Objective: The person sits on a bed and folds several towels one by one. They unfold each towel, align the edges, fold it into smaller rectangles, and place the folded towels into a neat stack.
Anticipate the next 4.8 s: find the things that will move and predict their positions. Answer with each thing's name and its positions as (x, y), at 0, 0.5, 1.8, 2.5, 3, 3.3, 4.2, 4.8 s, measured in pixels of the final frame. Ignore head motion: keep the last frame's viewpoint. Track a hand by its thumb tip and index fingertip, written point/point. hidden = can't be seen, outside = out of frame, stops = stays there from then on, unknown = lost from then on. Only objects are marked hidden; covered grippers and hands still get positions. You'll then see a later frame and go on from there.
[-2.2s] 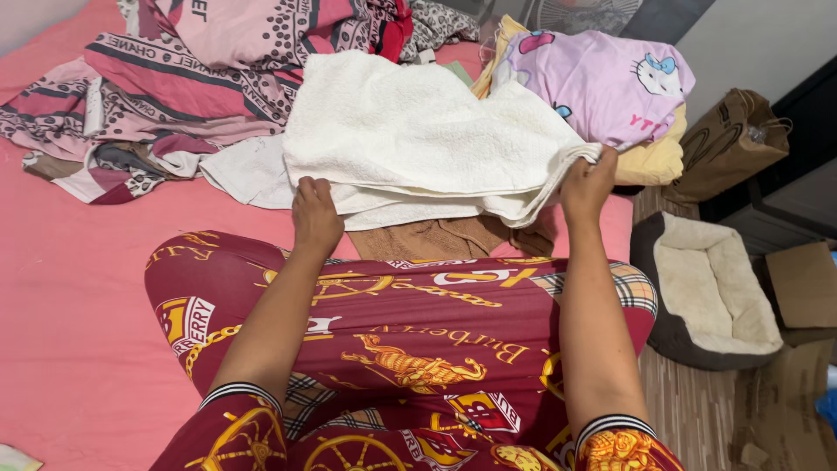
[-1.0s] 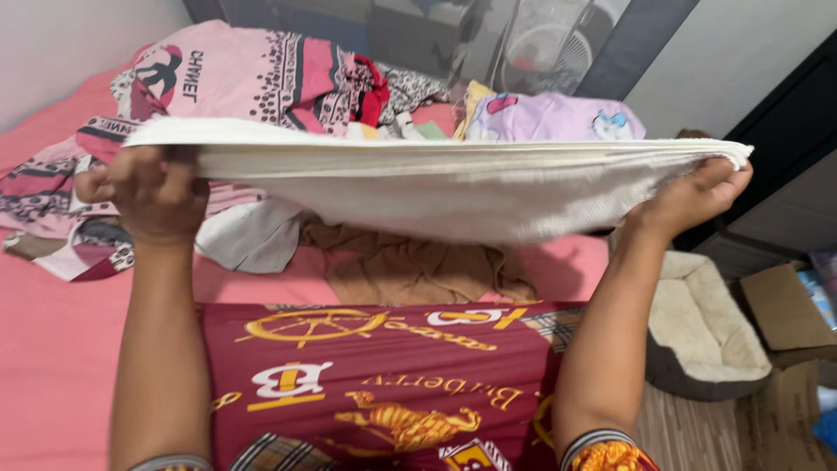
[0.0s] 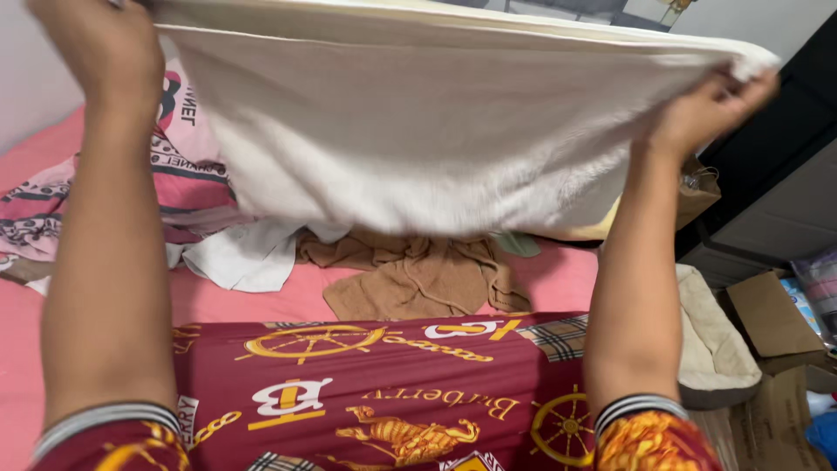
white towel: (425, 118) (407, 215) (361, 247) (370, 259) (365, 269) (365, 274) (352, 250) (293, 196)
left hand: (127, 22)/(122, 22) (257, 292)/(241, 288) (291, 193)/(275, 188) (320, 190)/(311, 167) (353, 214)/(347, 192) (349, 216)/(336, 190) (306, 256)/(249, 266) (135, 209)/(117, 215)
right hand: (725, 68)/(769, 55) (581, 241)/(601, 237) (309, 267)/(299, 238) (416, 174)/(429, 177) (342, 204)/(355, 179) (364, 200)/(376, 178) (395, 244)/(388, 239) (331, 195)/(315, 192)

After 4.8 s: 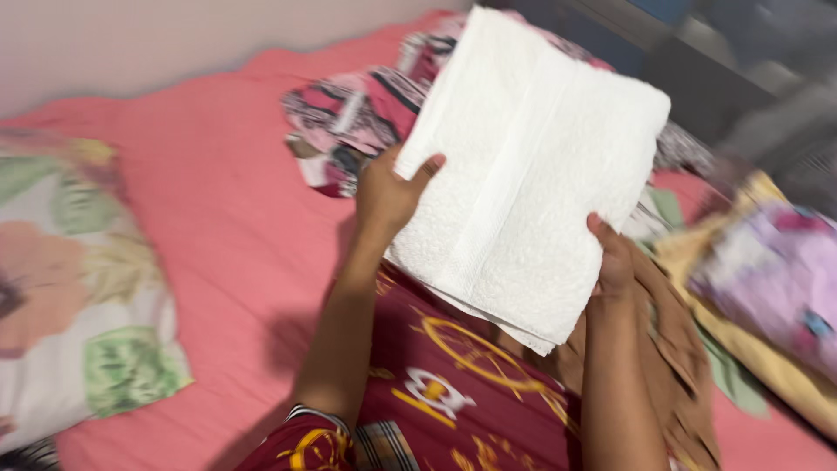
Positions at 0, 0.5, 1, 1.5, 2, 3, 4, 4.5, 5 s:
white towel: (523, 183) (238, 185) (246, 213) (288, 232) stops
brown towel: (664, 353) (664, 353) (664, 353) (664, 353) (603, 300) (650, 298) (683, 316) (616, 312) (569, 282)
left hand: (444, 160)/(421, 153) (184, 221)/(137, 231) (224, 271)/(170, 247) (388, 218)/(369, 202) (488, 231)/(490, 215) (570, 293)/(552, 262) (448, 178)/(463, 163) (513, 238)/(513, 253) (543, 184)/(535, 159)
right hand: (592, 218)/(569, 202) (320, 161)/(322, 158) (322, 248)/(328, 204) (459, 267)/(453, 248) (546, 273)/(540, 271) (564, 285)/(565, 280) outside (825, 291)/(804, 265) (676, 270)/(687, 268)

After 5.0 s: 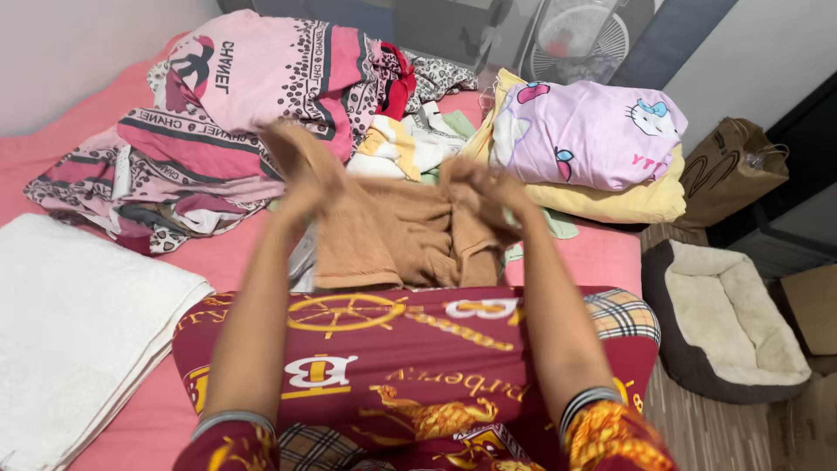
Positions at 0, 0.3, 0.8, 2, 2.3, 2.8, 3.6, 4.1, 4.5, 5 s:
brown towel: (399, 225) (394, 225) (412, 224) (407, 222) (418, 229) (428, 248) (391, 254) (402, 36) (407, 200) (408, 188)
left hand: (324, 152)/(312, 136) (346, 252)/(321, 247) (417, 192)/(401, 169) (403, 197)/(407, 188) (420, 250)/(393, 247) (388, 190)/(384, 165) (240, 207)/(231, 209) outside (153, 216)/(151, 214) (196, 192)/(165, 179)
right hand: (471, 175)/(482, 171) (480, 233)/(487, 210) (437, 187)/(432, 200) (416, 215)/(408, 185) (492, 215)/(482, 215) (530, 230)/(503, 233) (556, 297)/(549, 282) outside (628, 246)/(641, 232) (590, 180)/(592, 148)

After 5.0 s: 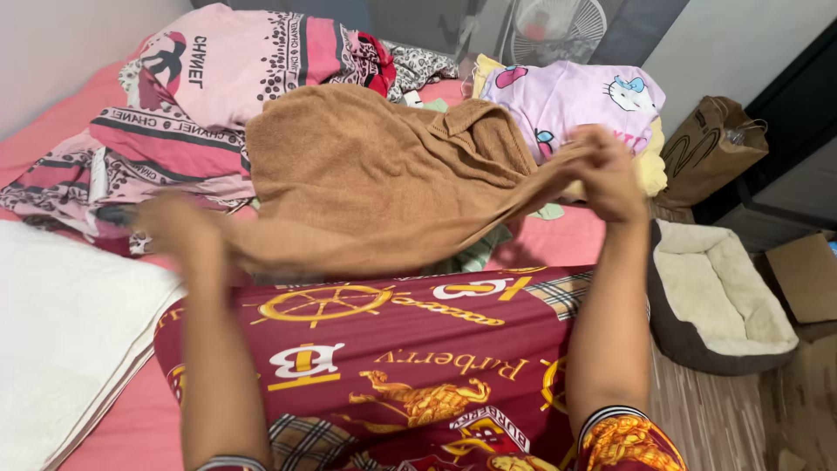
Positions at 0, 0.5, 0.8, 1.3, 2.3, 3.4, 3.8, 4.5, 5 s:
brown towel: (386, 183) (368, 172) (371, 170) (373, 180) (368, 207) (352, 175) (352, 172) (423, 197) (463, 106)
left hand: (175, 196)/(143, 184) (434, 214)/(417, 169) (423, 209)/(414, 197) (429, 223)/(420, 218) (394, 232)/(389, 233) (395, 205)/(397, 185) (436, 188)/(436, 168) (405, 221)/(406, 200) (261, 115)/(238, 72)
right hand: (566, 169)/(567, 138) (429, 197)/(436, 182) (428, 201)/(426, 195) (428, 215)/(427, 218) (449, 143)/(457, 144) (436, 133)/(434, 133) (451, 177)/(449, 172) (598, 106)/(610, 102) (713, 79)/(736, 66)

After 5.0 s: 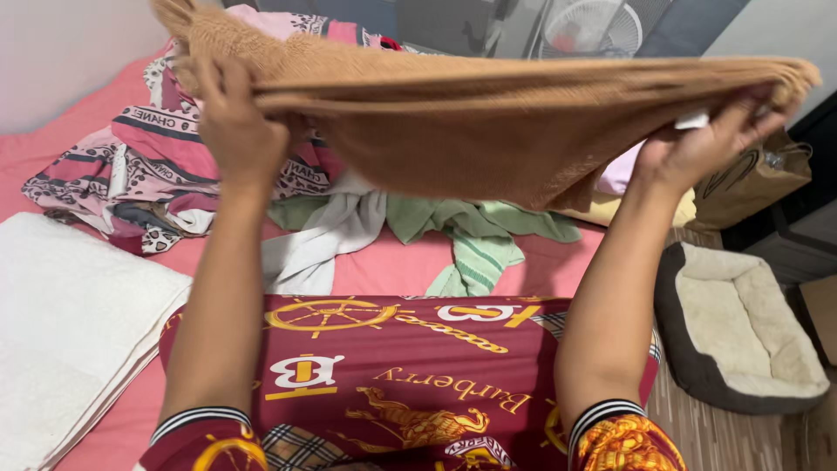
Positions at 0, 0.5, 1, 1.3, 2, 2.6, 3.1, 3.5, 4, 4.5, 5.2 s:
brown towel: (477, 118) (391, 206) (370, 206) (375, 199) (377, 196) (441, 198) (456, 277) (459, 245) (462, 248) (458, 254) (462, 240)
left hand: (265, 120)/(242, 74) (308, 248)/(299, 218) (258, 213)/(253, 216) (261, 228)/(251, 229) (254, 238)/(262, 228) (209, 221)/(208, 213) (225, 121)/(228, 98) (442, 126)/(467, 118) (479, 127)/(495, 135) (478, 127)/(492, 117) (484, 91)/(462, 35)
right hand: (758, 99)/(785, 85) (542, 176)/(543, 178) (390, 260)/(403, 242) (402, 243)/(415, 239) (422, 232)/(438, 231) (734, 174)/(696, 175) (726, 113)/(681, 105) (596, 65)/(521, 88) (595, 76)/(513, 98) (593, 84)/(514, 100) (608, 64)/(502, 88)

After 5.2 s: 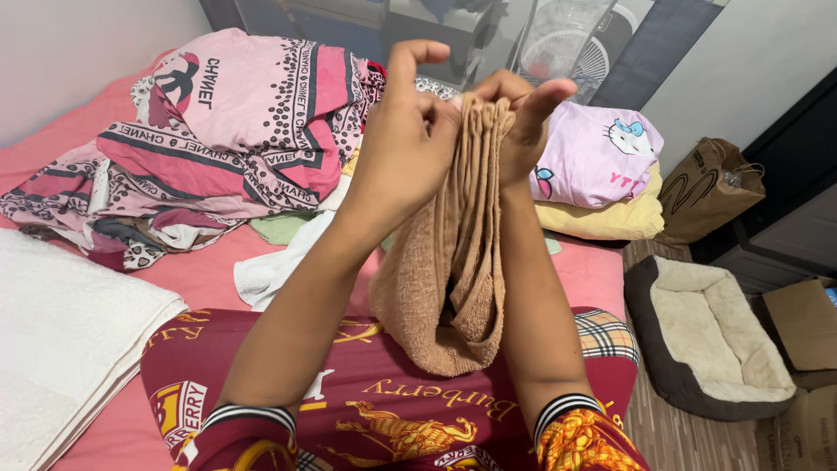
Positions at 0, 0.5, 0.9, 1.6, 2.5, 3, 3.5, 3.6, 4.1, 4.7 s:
brown towel: (445, 249) (445, 245) (446, 244) (441, 157) (385, 219) (396, 178) (403, 182) (422, 129) (335, 229) outside
left hand: (461, 108)/(440, 59) (457, 160)/(457, 121) (451, 160)/(449, 153) (322, 145)/(284, 105) (303, 184)/(315, 176) (308, 218)/(299, 215) (323, 141)/(323, 133) (309, 83)/(308, 68) (133, 196)/(144, 173) outside
right hand: (571, 84)/(479, 106) (554, 66)/(476, 111) (556, 67)/(482, 114) (617, 92)/(562, 100) (421, 145)/(432, 142) (465, 195)/(471, 169) (497, 176)/(498, 154) (524, 110)/(528, 86) (448, 102)/(446, 46) (1, 49)/outside

